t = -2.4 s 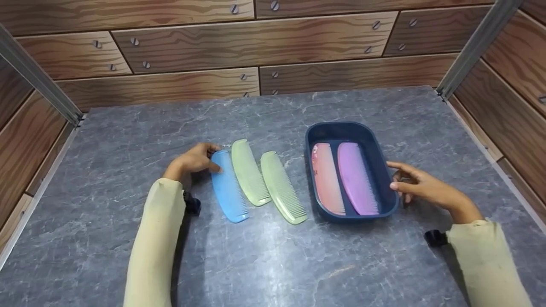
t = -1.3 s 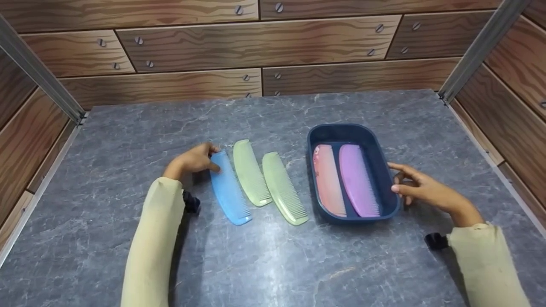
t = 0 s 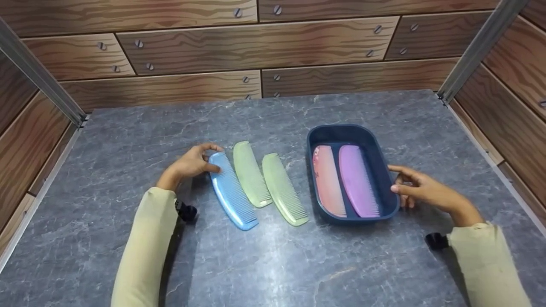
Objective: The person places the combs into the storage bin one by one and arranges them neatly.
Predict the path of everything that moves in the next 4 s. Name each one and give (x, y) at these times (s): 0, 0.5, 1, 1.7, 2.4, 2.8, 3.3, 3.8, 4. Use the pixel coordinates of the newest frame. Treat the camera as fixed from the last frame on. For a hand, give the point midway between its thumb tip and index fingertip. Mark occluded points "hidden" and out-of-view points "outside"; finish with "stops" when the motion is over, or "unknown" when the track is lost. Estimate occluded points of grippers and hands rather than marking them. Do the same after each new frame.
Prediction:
blue plastic comb: (231, 192) (232, 193) (234, 188) (248, 181) (273, 163) (295, 161) (314, 159) (324, 160) (327, 162)
left hand: (232, 165) (232, 165) (235, 155) (248, 146) (271, 126) (292, 124) (314, 122) (325, 124) (331, 127)

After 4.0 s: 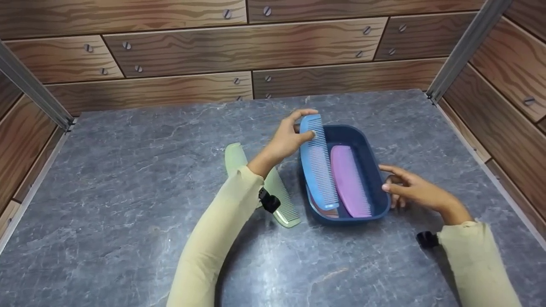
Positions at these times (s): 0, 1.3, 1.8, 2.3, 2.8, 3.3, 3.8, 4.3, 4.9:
blue plastic comb: (318, 163) (320, 170) (320, 172) (319, 175) (321, 182) stops
left hand: (322, 128) (324, 140) (323, 141) (325, 144) (324, 145) (322, 141) (299, 133) (278, 131) (250, 133)

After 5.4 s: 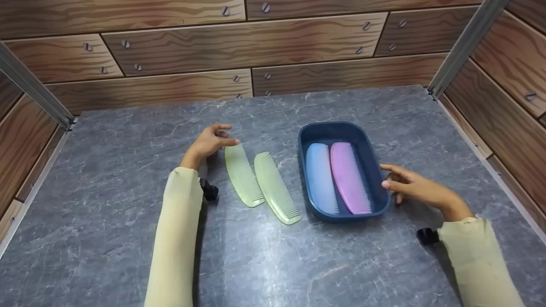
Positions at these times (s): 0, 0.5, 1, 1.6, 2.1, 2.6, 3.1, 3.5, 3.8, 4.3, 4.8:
left hand: (244, 139) (244, 147) (243, 152) (243, 155) (243, 156) (242, 158) (240, 157) (243, 158) (242, 160) (241, 161) (237, 159)

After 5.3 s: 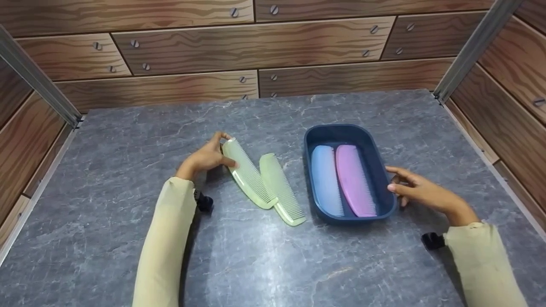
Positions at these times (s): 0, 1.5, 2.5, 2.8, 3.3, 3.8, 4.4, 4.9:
light green plastic comb: (247, 174) (260, 174) (275, 164) (286, 157) (308, 146) (331, 151) (349, 162) (353, 169)
left hand: (243, 157) (261, 151) (275, 137) (285, 130) (303, 119) (325, 124) (344, 135) (354, 142)

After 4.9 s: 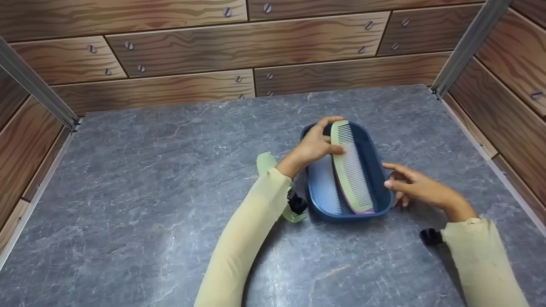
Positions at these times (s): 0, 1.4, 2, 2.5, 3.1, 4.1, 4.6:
light green plastic comb: (350, 166) (355, 171) (357, 177) stops
left hand: (350, 139) (351, 148) (351, 156) (354, 157) (325, 139) (285, 145) (280, 154)

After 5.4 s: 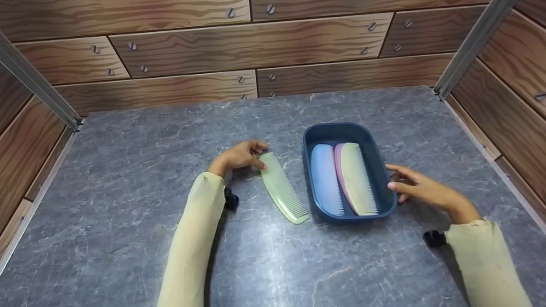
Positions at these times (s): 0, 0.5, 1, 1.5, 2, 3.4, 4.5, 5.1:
light green plastic comb: (282, 188) (282, 189) (282, 189) (281, 188) (282, 186) (284, 183) (285, 184) (304, 170)
left hand: (275, 162) (277, 165) (278, 166) (276, 166) (276, 164) (277, 157) (287, 150) (301, 133)

